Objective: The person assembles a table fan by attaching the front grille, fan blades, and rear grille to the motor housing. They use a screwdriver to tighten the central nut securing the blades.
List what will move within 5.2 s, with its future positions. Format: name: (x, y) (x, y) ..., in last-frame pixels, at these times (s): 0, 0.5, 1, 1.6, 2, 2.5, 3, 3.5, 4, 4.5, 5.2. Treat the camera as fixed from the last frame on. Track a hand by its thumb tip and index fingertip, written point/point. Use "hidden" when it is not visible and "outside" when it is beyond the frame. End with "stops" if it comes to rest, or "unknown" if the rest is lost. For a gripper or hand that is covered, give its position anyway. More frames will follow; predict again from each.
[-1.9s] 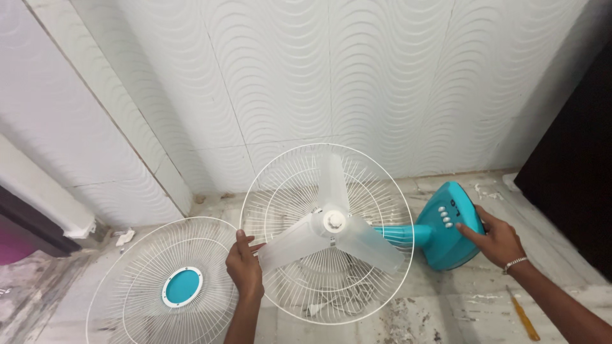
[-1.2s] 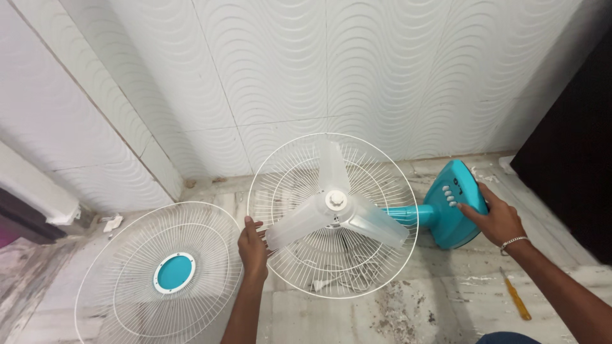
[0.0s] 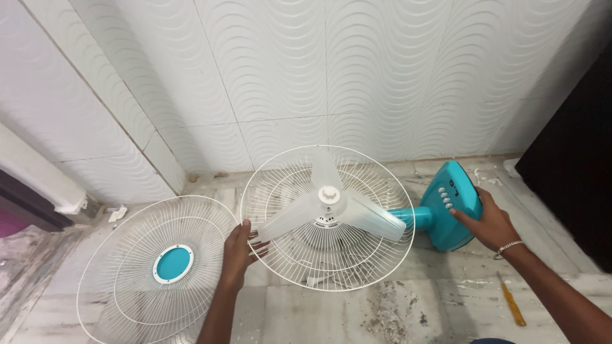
white wire front grille with teal center cap: (173, 264) (173, 264) (173, 264) (173, 264) (173, 264) (172, 267) (151, 265) (159, 231) (234, 192) (296, 178) (322, 190)
left hand: (247, 221)/(254, 226) (241, 232)/(243, 230) (207, 249)/(206, 240) (101, 313)/(58, 310) (86, 323)/(42, 330) (101, 322)/(100, 327) (70, 340)/(80, 339) (68, 309)/(83, 304) (134, 246)/(148, 246) (179, 207)/(200, 211) (209, 198)/(235, 207)
right hand: (450, 212)/(477, 188) (447, 209)/(463, 177) (378, 215)/(379, 198) (231, 230)/(231, 210) (182, 255)/(181, 235) (219, 282)/(222, 252) (207, 271)/(229, 240) (208, 206)/(224, 197) (301, 176)/(308, 169) (385, 168)/(384, 159) (416, 179)/(413, 167)

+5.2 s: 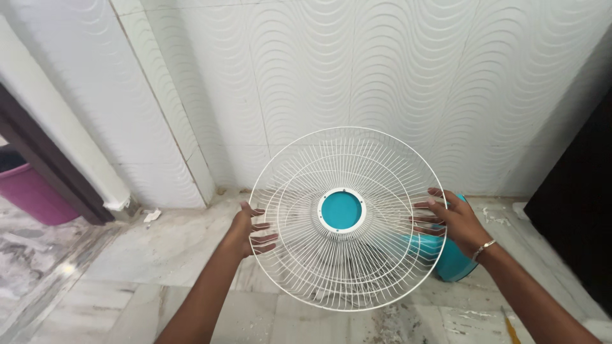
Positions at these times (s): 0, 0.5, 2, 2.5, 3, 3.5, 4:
white wire front grille with teal center cap: (341, 210) (354, 169) (362, 168) (351, 187) (346, 189) (346, 198) (342, 205)
left hand: (243, 204)/(262, 216) (243, 176)/(273, 179) (265, 194)/(280, 175) (258, 165)/(258, 161) (257, 170)/(260, 171) (268, 186)/(274, 188) (272, 194)/(271, 192)
right hand: (429, 201)/(427, 193) (459, 139)/(453, 154) (497, 160)/(480, 139) (430, 199)/(417, 202) (417, 199)/(408, 197) (416, 199)/(414, 194) (409, 205)/(407, 199)

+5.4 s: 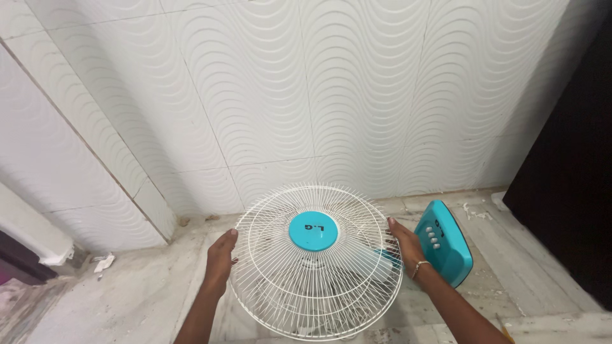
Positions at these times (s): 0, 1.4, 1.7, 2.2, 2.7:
left hand: (235, 231)/(235, 231) (225, 231)/(215, 226) (220, 245)/(209, 233) (209, 296)/(199, 272) (205, 303)/(201, 275)
right hand: (392, 221)/(387, 222) (397, 232)/(402, 220) (405, 241)/(407, 224) (433, 269)/(427, 247) (442, 281)/(431, 262)

